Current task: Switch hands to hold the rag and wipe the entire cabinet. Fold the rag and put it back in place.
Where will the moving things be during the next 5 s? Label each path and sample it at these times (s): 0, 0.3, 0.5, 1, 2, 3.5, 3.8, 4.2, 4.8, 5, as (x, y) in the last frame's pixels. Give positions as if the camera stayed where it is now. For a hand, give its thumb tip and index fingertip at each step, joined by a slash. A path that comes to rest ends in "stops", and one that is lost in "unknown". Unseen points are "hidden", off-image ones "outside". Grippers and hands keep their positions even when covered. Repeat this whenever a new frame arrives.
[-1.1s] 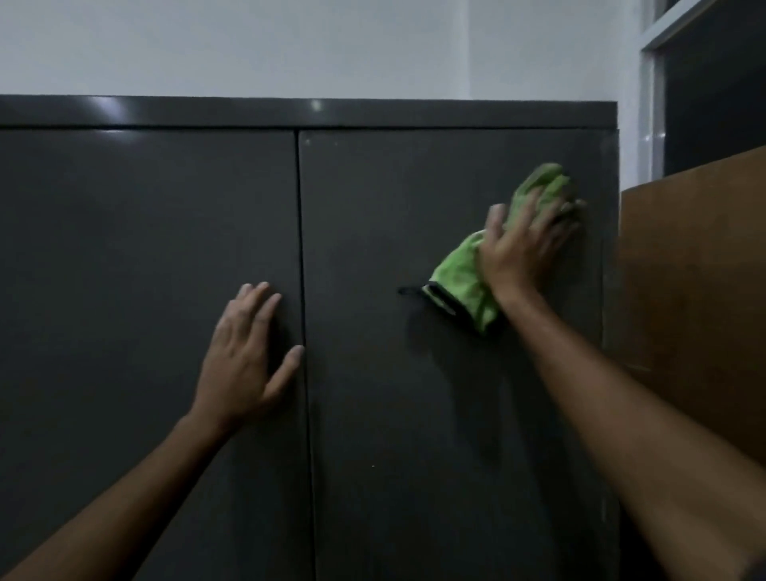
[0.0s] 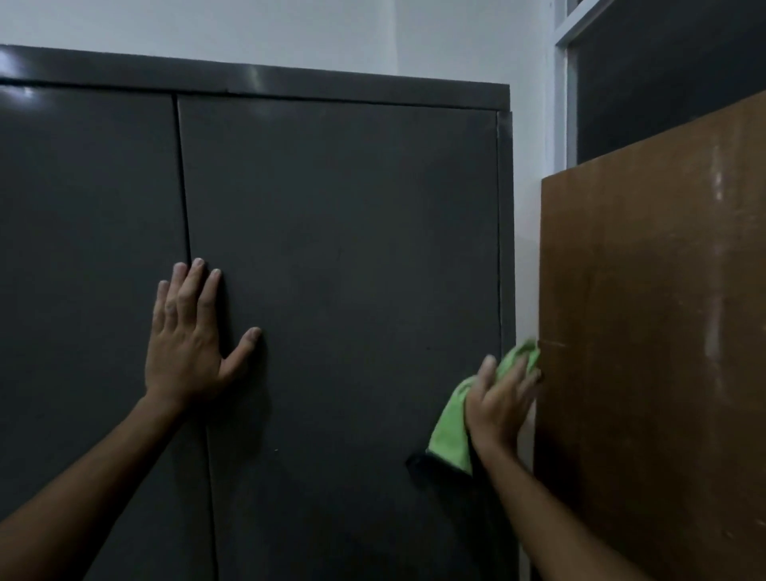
green microfiber rag with black trim: (473, 407) (467, 385) (479, 421) (383, 342) (423, 199) outside outside outside outside outside
left hand: (255, 327)/(208, 267) (255, 326)/(209, 267) (255, 326)/(208, 267) (248, 322)/(208, 268) (249, 325)/(208, 269) outside outside outside outside outside
right hand: (488, 359)/(518, 355) (486, 332)/(517, 320) (497, 370)/(519, 371) (359, 316)/(378, 268) (416, 159)/(423, 114) outside outside outside outside outside

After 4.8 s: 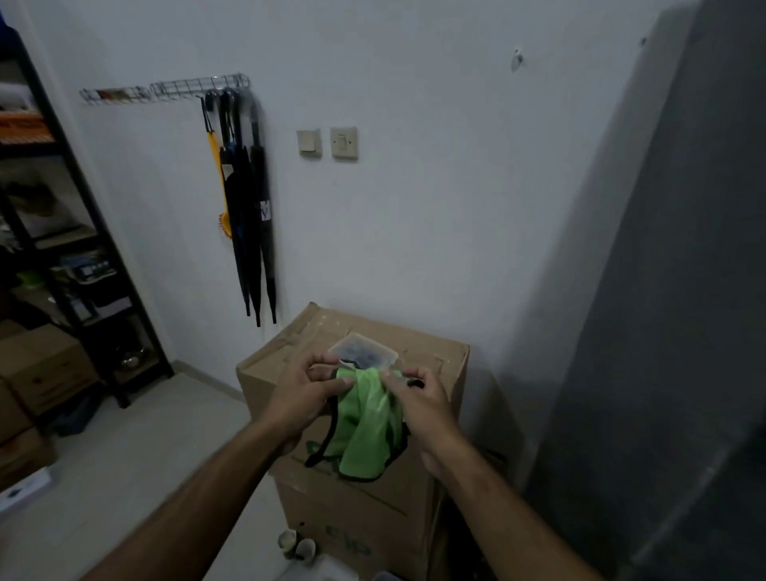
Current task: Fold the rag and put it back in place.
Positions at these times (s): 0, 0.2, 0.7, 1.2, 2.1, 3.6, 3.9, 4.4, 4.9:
green microfiber rag with black trim: (365, 422) (353, 398) (335, 329) (359, 309) (358, 297) (363, 318) (362, 312) (361, 322) (361, 342)
left hand: (348, 382)/(340, 367) (325, 359)/(320, 345) (309, 306)/(310, 298) (321, 294)/(321, 290) (355, 272)/(366, 276) (344, 319)/(363, 304) (349, 305)/(351, 307) (340, 322)/(347, 311) (338, 341)/(338, 341)
right hand: (382, 373)/(394, 376) (371, 373)/(382, 355) (378, 323)/(383, 305) (407, 313)/(413, 308) (376, 272)/(378, 274) (364, 329)/(383, 313) (369, 313)/(373, 312) (375, 341)/(376, 327) (370, 375)/(371, 368)

